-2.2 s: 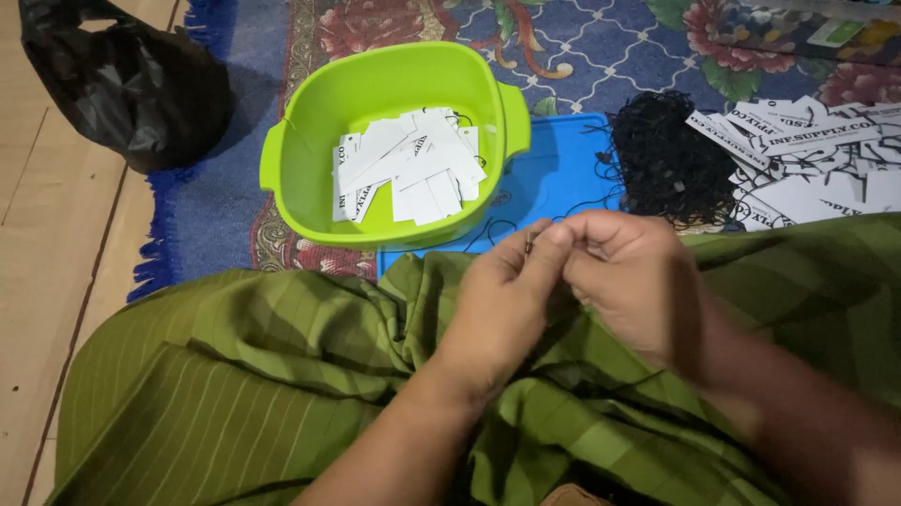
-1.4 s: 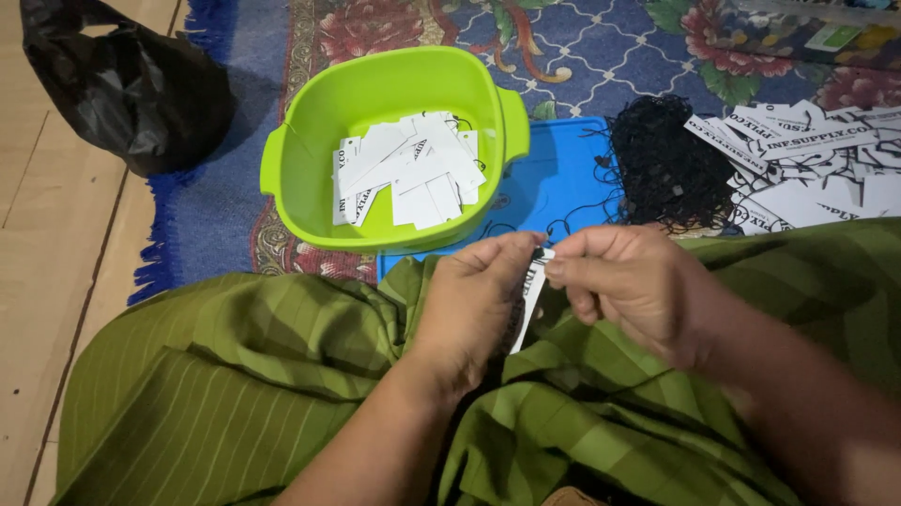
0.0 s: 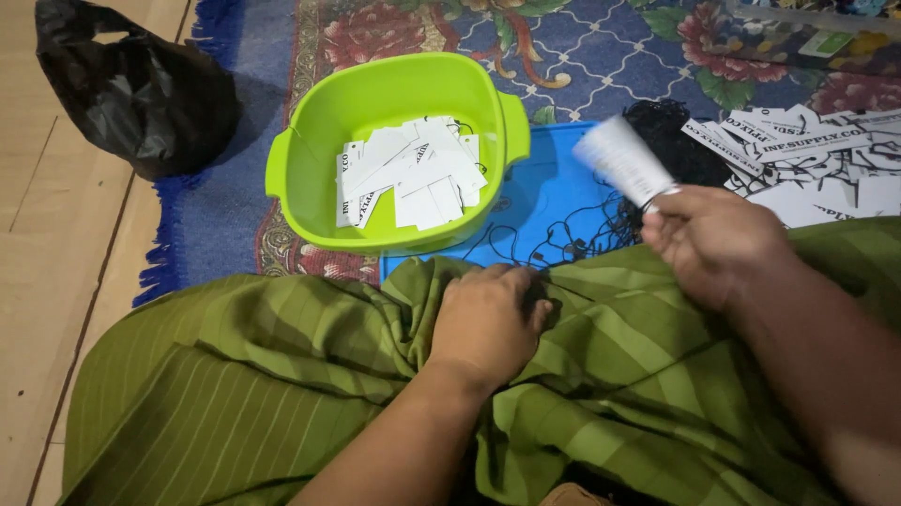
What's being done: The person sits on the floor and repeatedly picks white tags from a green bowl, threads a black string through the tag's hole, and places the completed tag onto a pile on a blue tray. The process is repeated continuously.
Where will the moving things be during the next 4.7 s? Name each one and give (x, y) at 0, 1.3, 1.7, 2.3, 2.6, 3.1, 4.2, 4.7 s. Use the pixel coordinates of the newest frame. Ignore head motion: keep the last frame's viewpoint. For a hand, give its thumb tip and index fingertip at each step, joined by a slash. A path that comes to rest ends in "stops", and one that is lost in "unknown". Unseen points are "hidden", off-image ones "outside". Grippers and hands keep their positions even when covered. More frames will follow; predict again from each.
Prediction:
white printed tag: (626, 164) (856, 194) stops
left hand: (540, 306)/(534, 287) (539, 290)/(548, 282) (534, 286)/(533, 283) (523, 270)/(523, 279) (503, 245)/(507, 284) (471, 235)/(492, 270) (525, 263)/(537, 283) (516, 253)/(520, 260)
right hand: (671, 205)/(668, 199) (553, 285)/(534, 279) (564, 277)/(530, 274) (627, 245)/(626, 243) (631, 218)/(633, 223) (633, 236)/(629, 225) (592, 272)/(583, 267) (661, 212)/(648, 210)

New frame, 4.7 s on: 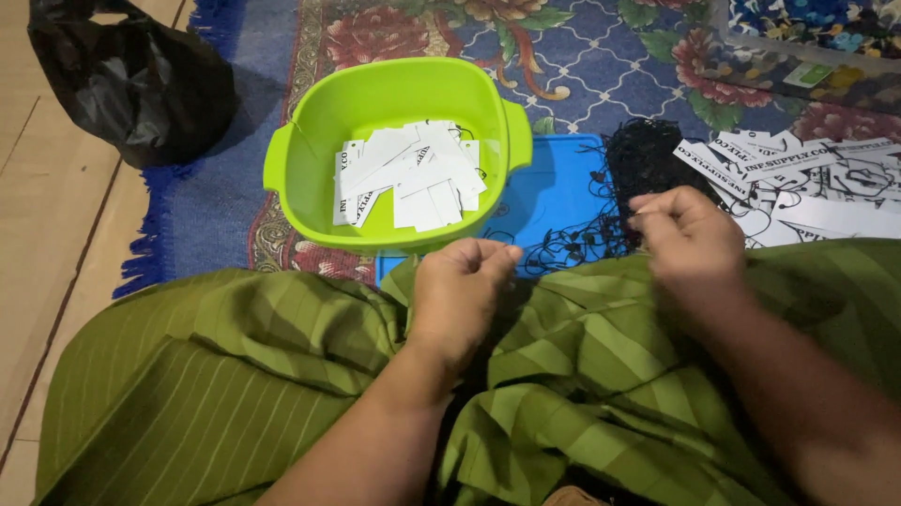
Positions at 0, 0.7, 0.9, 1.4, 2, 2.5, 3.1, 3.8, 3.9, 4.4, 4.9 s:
green plastic bowl: (397, 155) (397, 155) (397, 155) (397, 155) (396, 176) (418, 170) (380, 174) (380, 166) stops
white printed tag: hidden hidden hidden hidden hidden hidden hidden (354, 168) (351, 168) (525, 219) (568, 259)
black tag string: hidden hidden hidden hidden (590, 281) (591, 281) (600, 275) (598, 278) (596, 276) (583, 252) hidden
left hand: (512, 255)/(515, 263) (536, 298)/(551, 271) (488, 248)/(505, 249) (520, 246)/(506, 254) (422, 249)/(407, 220) (440, 252)/(444, 191) (431, 235)/(388, 242) (378, 198)/(374, 209) (375, 193)/(369, 202) (498, 223)/(497, 211) (560, 305)/(558, 293)
right hand: (652, 222)/(639, 220) (557, 289)/(546, 288) (592, 267)/(591, 283) (660, 203)/(669, 229) (588, 251)/(580, 242) (583, 255)/(578, 253) (589, 252)/(584, 251) (586, 257)/(581, 254) (586, 257)/(581, 254) (582, 244)/(578, 239) (595, 228)/(594, 223)

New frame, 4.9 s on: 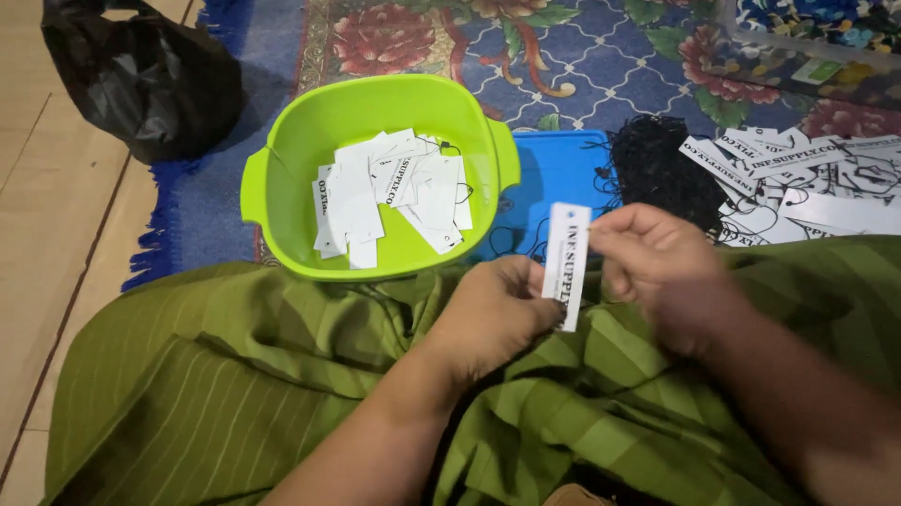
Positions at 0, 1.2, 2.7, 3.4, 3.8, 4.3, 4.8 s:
white printed tag: (565, 267) (577, 320) (528, 320) (536, 273) (537, 289) (533, 259) (536, 254)
black tag string: hidden (584, 269) (541, 281) (540, 269) (538, 261) (540, 266) (537, 251)
left hand: (556, 314)/(555, 301) (548, 285)/(565, 269) (516, 277)/(513, 269) (527, 253)/(542, 268) (528, 253)/(530, 255) (532, 261)/(542, 275) (563, 259)/(563, 271)
right hand: (592, 236)/(591, 230) (561, 268)/(567, 278) (568, 285)/(571, 278) (542, 282)/(541, 287) (554, 276)/(551, 272) (554, 273)/(551, 275) (548, 275)/(541, 278)

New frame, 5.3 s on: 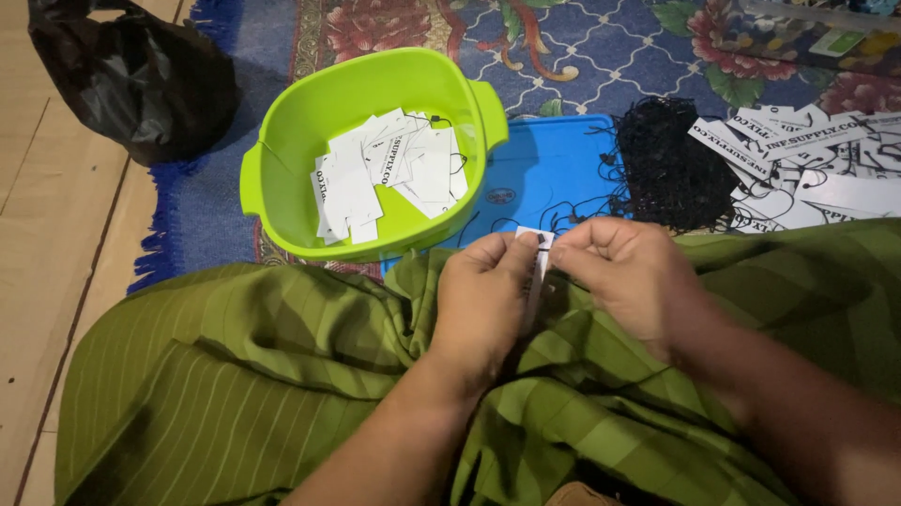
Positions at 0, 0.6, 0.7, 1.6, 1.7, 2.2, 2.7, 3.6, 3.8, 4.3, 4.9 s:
white printed tag: (535, 271) (536, 254) (535, 260) (543, 276) (547, 289) (558, 301) (597, 216) (809, 216) stops
black tag string: (542, 246) (543, 244) (542, 244) (546, 245) (553, 248) (560, 260) hidden hidden hidden hidden hidden
left hand: (526, 242)/(542, 250) (538, 244)/(547, 257) (527, 242)/(542, 260) (544, 240)/(557, 286) (547, 244)/(556, 291) (575, 258)/(572, 303) (551, 263)/(550, 265) (561, 271)/(552, 264) (558, 275)/(555, 266) (558, 280)/(554, 231) (561, 272)/(561, 280)
right hand: (561, 257)/(554, 260) (559, 256)/(555, 261) (556, 259)/(554, 261) (566, 258)/(557, 254) (566, 264)/(560, 261) (571, 277)/(561, 258) (651, 212)/(636, 199) (602, 273)/(588, 257) (597, 262)/(587, 260) (577, 255)/(565, 256) (602, 211)/(594, 192)

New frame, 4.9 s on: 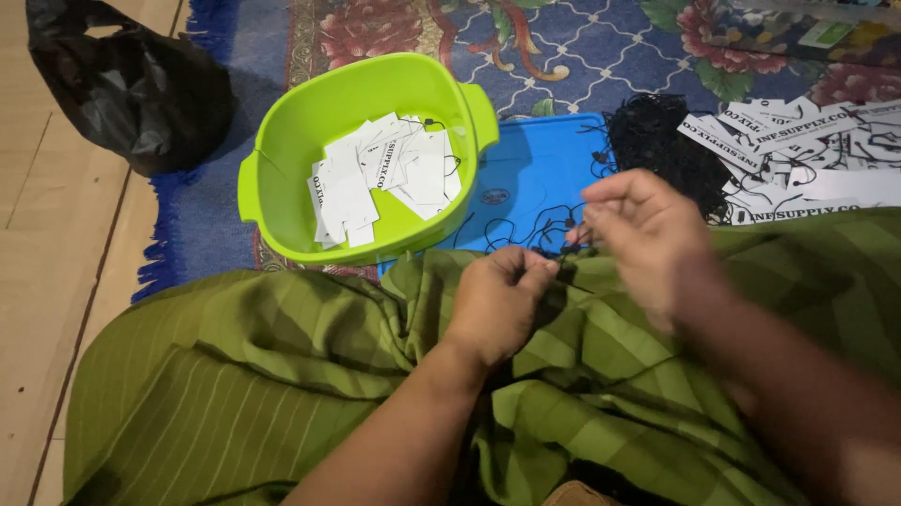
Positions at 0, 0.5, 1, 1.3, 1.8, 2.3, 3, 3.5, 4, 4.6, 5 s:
white printed tag: hidden hidden hidden hidden (369, 194) (354, 132) (550, 228) (541, 264) (551, 259) (500, 293) (514, 278)
black tag string: (566, 253) (557, 282) (545, 255) (560, 275) (554, 274) (559, 275) hidden hidden hidden (512, 256) (527, 261)
left hand: (554, 273)/(554, 282) (550, 269)/(537, 290) (541, 245)/(519, 266) (428, 180)/(427, 176) (375, 246)/(359, 223) (348, 184)/(350, 190) (530, 277)/(541, 275) (531, 262)/(539, 274) (533, 265)/(524, 216) (499, 257)/(508, 263) (507, 246)/(519, 250)
right hand: (592, 212)/(583, 194) (596, 264)/(546, 223) (552, 268)/(538, 253) (580, 234)/(575, 226) (568, 246)/(567, 241) (570, 249)/(562, 245) (556, 267)/(560, 281) (554, 290)/(540, 269) (559, 249)/(544, 262) (566, 273)/(555, 281) (556, 279)/(532, 271)

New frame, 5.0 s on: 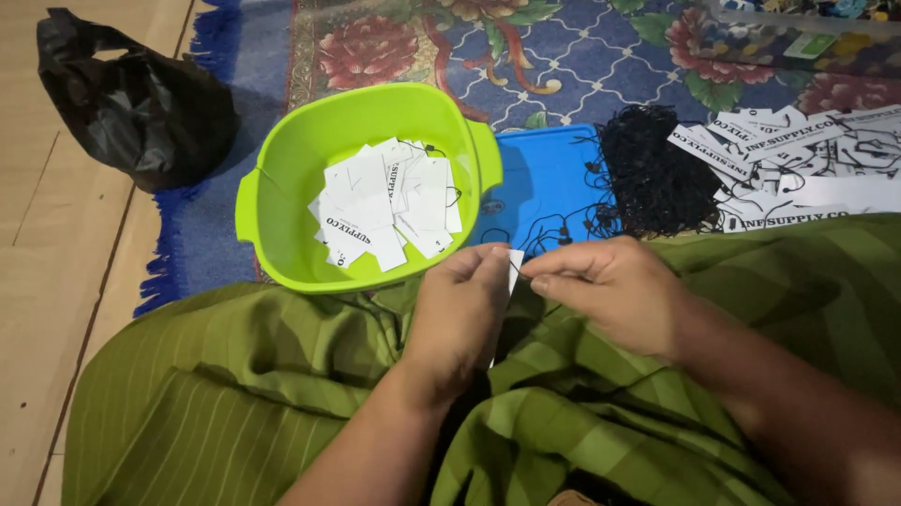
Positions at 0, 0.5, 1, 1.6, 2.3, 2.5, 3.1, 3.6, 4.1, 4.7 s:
white printed tag: (507, 288) (518, 299) hidden hidden (518, 258) (509, 291) (524, 284) (519, 294) (566, 234) (777, 189)
black tag string: (520, 271) (534, 264) (544, 278) (543, 287) (537, 258) (534, 264) (533, 265) (537, 253) (568, 279) hidden
left hand: (499, 257)/(511, 260) (526, 254)/(528, 285) (540, 254)/(549, 276) (522, 242)/(533, 274) (537, 253)/(551, 284) (512, 254)/(521, 277) (520, 259)/(532, 283) (512, 266)/(511, 249) (512, 263)/(513, 256) (534, 287)/(529, 276)
right hand: (549, 288)/(525, 280) (539, 282)/(536, 283) (538, 260)/(535, 271) (534, 263)/(528, 260) (536, 263)/(526, 258) (549, 268)/(537, 261) (543, 274)/(540, 268) (548, 268)/(543, 263) (613, 226)/(612, 217) (587, 275)/(569, 240)

